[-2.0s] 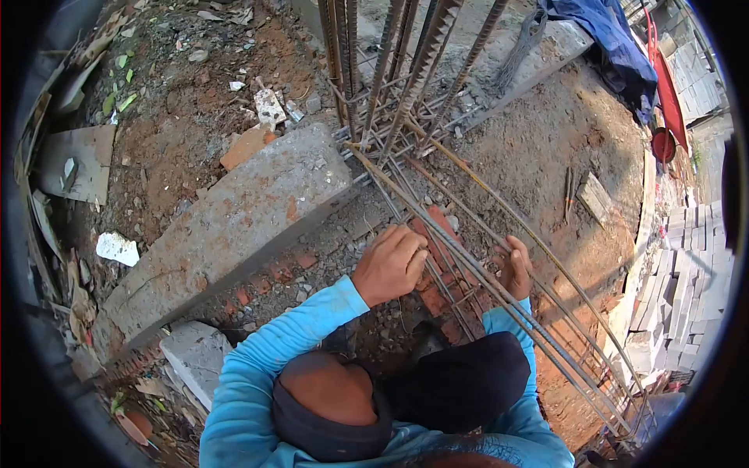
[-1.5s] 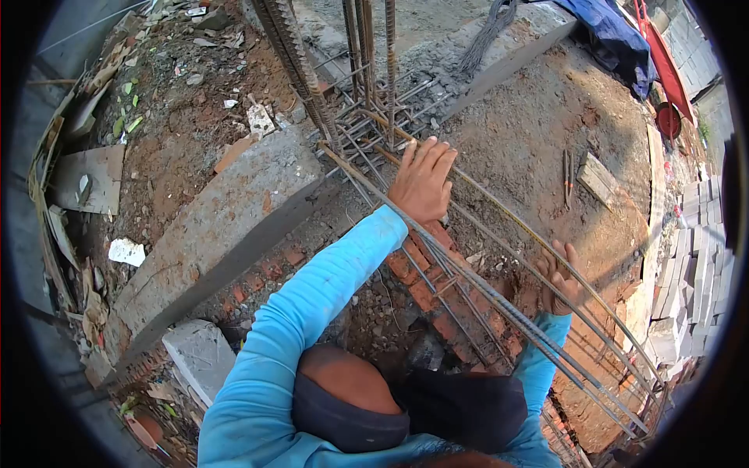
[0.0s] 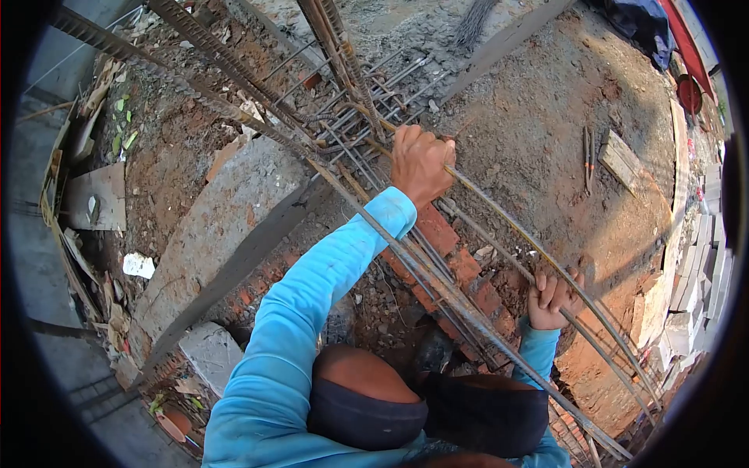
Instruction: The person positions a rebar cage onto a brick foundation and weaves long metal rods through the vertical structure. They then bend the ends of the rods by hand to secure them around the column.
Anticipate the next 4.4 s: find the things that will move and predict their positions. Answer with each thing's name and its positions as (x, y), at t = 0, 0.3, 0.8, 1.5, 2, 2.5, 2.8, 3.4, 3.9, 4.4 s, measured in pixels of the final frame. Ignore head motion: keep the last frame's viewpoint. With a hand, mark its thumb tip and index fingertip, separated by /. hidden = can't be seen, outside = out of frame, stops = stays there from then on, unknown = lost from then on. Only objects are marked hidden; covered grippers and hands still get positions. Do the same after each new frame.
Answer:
long hooked steel rebar rod: (527, 238) (585, 278) (614, 332) (441, 256) (441, 256) (441, 256) (441, 256) (441, 256) (517, 206) (516, 203)
long hooked steel rebar rod: (515, 264) (542, 297) (603, 353) (537, 289) (516, 265) (472, 225) (480, 238) (487, 259) stops
long hooked steel rebar rod: (456, 302) (456, 302) (456, 302) (456, 302) (456, 302) (420, 276) (435, 270) (440, 282) (442, 280) (455, 293)
long hooked steel rebar rod: (456, 292) (456, 292) (467, 305) (480, 321) (471, 310) (447, 275) stops
left hand: (452, 146)/(436, 160) (454, 145)/(435, 163) (445, 140)/(425, 152) (404, 214)/(388, 224) (406, 222)/(393, 223) (296, 168)/(312, 176) (314, 158)/(326, 175) (311, 158)/(331, 174) (310, 160)/(332, 173) (309, 166)/(327, 172)
right hand: (581, 277)/(574, 276) (558, 299)/(545, 288) (532, 366)/(526, 346) (467, 251)/(472, 232) (451, 220)/(459, 212) (453, 211)/(458, 199) (454, 210)/(459, 198) (423, 396)/(423, 366) (461, 189)/(472, 178) (468, 186)/(476, 186)

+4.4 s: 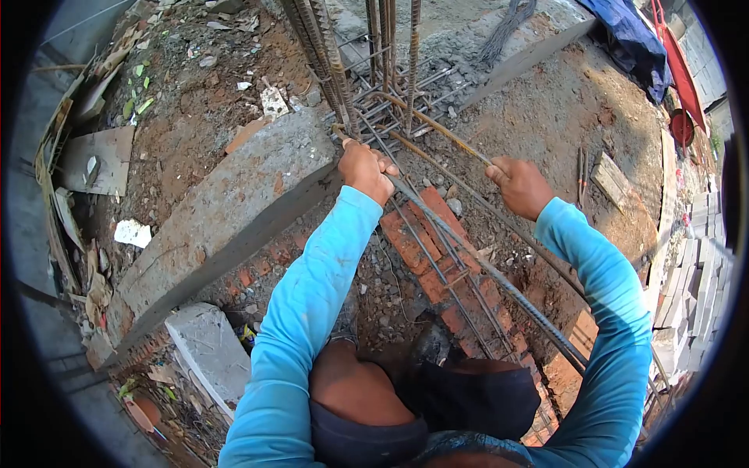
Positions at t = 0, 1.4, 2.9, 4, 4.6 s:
long hooked steel rebar rod: (527, 191) (546, 220) (550, 223) (548, 220) (556, 225)
long hooked steel rebar rod: (480, 260) (507, 286) (495, 276) (474, 286) (498, 286)
left hand: (345, 142)/(363, 148) (371, 153)/(388, 164) (365, 172)/(382, 183) (356, 174)/(374, 184) (366, 173)/(385, 186)
right hand: (489, 171)/(493, 174) (516, 200)/(518, 201) (522, 204)/(524, 202) (521, 199)/(525, 195) (530, 204)/(533, 203)

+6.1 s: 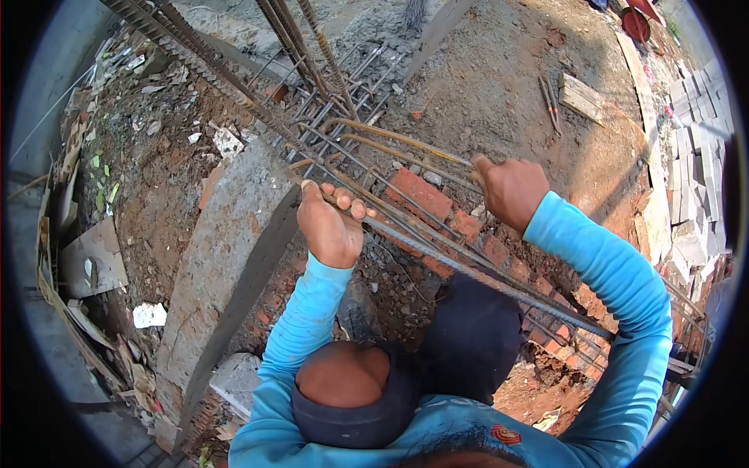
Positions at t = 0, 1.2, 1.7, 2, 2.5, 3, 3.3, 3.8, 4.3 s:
long hooked steel rebar rod: (513, 185) (493, 169) (494, 168) (502, 172) (519, 186) (530, 193) (532, 185) (540, 192) (534, 192)
long hooked steel rebar rod: (480, 191) (480, 191) (480, 191) (480, 191) (480, 191) (523, 209) (526, 198) (531, 205) (527, 205)
long hooked steel rebar rod: (456, 264) (425, 245) (424, 229) (441, 234) (461, 241) (488, 253) stops
long hooked steel rebar rod: (456, 247) (456, 247) (456, 247) (456, 247) (456, 247) (473, 256) (469, 255) (483, 254) (473, 250)
left hand: (308, 181)/(329, 189) (294, 167)/(317, 173) (318, 162)/(340, 171) (324, 160)/(344, 171) (325, 165)/(348, 178) (371, 201)/(359, 172) (371, 199)/(362, 172) (372, 207)/(369, 177) (359, 199)/(350, 170)
right hand: (489, 174)/(488, 165) (464, 164)/(467, 152) (460, 165)/(462, 151) (471, 168)/(467, 147) (535, 357)/(521, 358) (568, 215)/(552, 215) (591, 198)/(578, 235) (589, 204)/(576, 234) (584, 205)/(572, 232)

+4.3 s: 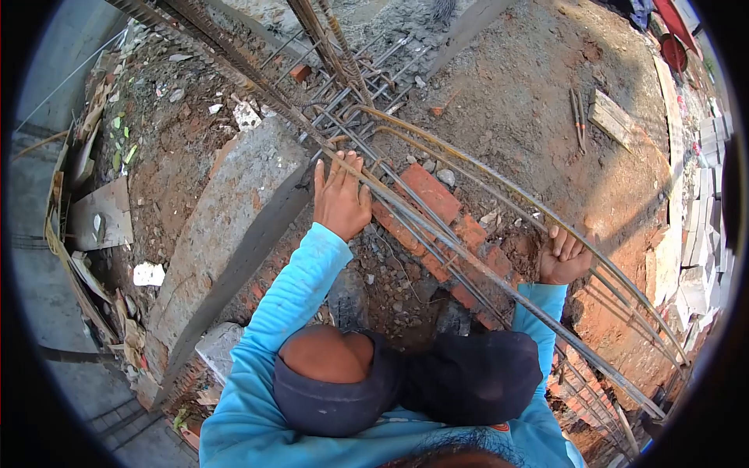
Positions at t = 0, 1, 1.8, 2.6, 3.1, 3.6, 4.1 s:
long hooked steel rebar rod: (544, 209) (571, 197) (582, 211) (589, 201) (575, 205) (585, 211) (587, 185)
long hooked steel rebar rod: (535, 222) (562, 209) (566, 227) (572, 213) (562, 224) (584, 249) (584, 249)
long hooked steel rebar rod: (468, 260) (472, 268) (487, 272) (474, 286) (468, 286) (470, 280) (476, 266)
left hand: (362, 189)/(357, 159) (347, 192)/(357, 162) (348, 198)/(343, 177) (352, 187)/(352, 160) (350, 183)/(348, 161) (353, 182)/(351, 158) (347, 186)/(352, 155)
right hand: (595, 232)/(577, 258) (625, 220)/(605, 251) (614, 228)/(596, 254) (629, 216)/(602, 255) (556, 245)/(558, 209) (507, 216)/(518, 172) (512, 190)/(514, 185)

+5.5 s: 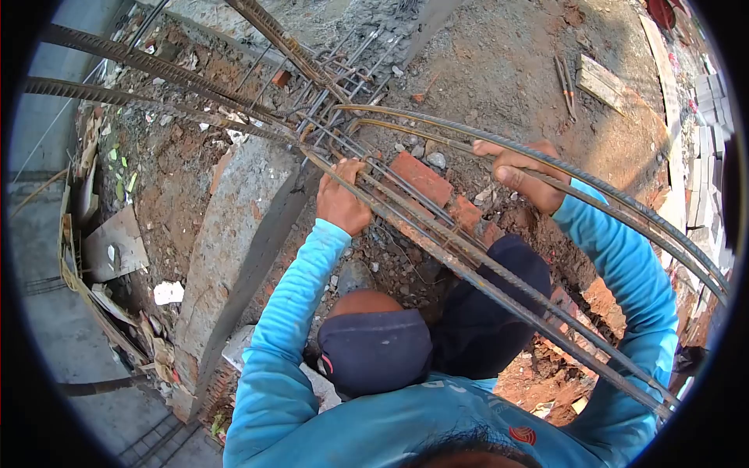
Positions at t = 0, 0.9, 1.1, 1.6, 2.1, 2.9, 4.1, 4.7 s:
long hooked steel rebar rod: (550, 161) (550, 161) (550, 161) (550, 161) (550, 161) (520, 123) (487, 120) (527, 134)
long hooked steel rebar rod: (550, 181) (514, 187) (490, 188) (506, 169) (487, 156) (495, 187) stops
long hooked steel rebar rod: (474, 278) (474, 278) (474, 278) (474, 278) (474, 278) (474, 278) (340, 225) (422, 289)
long hooked steel rebar rod: (480, 257) (488, 241) (500, 244) (502, 240) (493, 238) (481, 254) hidden (465, 284)
left hand: (366, 191)/(360, 166) (407, 191)/(385, 184) (400, 196)/(383, 183) (400, 186)/(380, 190) (404, 192)/(379, 191) (395, 204)/(381, 191) (239, 152)/(245, 127) (248, 126)/(281, 116)
right hand: (505, 176)/(497, 170) (489, 188)/(493, 187) (475, 184)/(483, 182) (479, 138)/(464, 133) (470, 111)/(461, 120) (392, 135)/(372, 96) (395, 90)/(381, 99) (392, 86)/(375, 96)

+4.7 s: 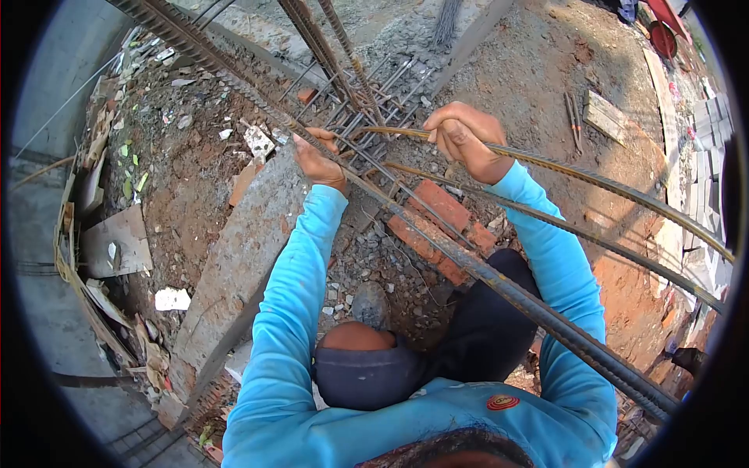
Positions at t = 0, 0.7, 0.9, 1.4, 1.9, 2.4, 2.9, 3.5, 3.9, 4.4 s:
long hooked steel rebar rod: (562, 168) (598, 175) (607, 187) (560, 161) (556, 163) (568, 120) stops
long hooked steel rebar rod: (556, 222) (556, 222) (556, 222) (556, 222) (556, 222) (483, 191) (550, 145) (573, 176) (574, 173) (574, 188)
long hooked steel rebar rod: (503, 284) (524, 306) (518, 292) stops
long hooked steel rebar rod: (497, 291) (497, 291) (497, 291) (530, 259) (534, 261) (542, 267) (537, 257) (550, 257) (543, 244) (545, 258)
left hand: (289, 140)/(321, 135) (291, 135)/(320, 134) (312, 170)/(326, 162) (406, 188)/(389, 184) (403, 199)/(391, 208) (405, 199)/(394, 209) (393, 193)/(381, 202) (395, 196)/(382, 203) (342, 200)/(344, 188) (355, 250)/(356, 189)
right hand: (452, 120)/(432, 127) (444, 124)/(419, 124) (448, 131)/(435, 111) (438, 125)/(432, 117) (440, 133)/(437, 123) (427, 172)/(428, 179) (440, 117)/(442, 138) (437, 139)/(432, 157) (441, 138)/(434, 157) (446, 144)/(440, 163)

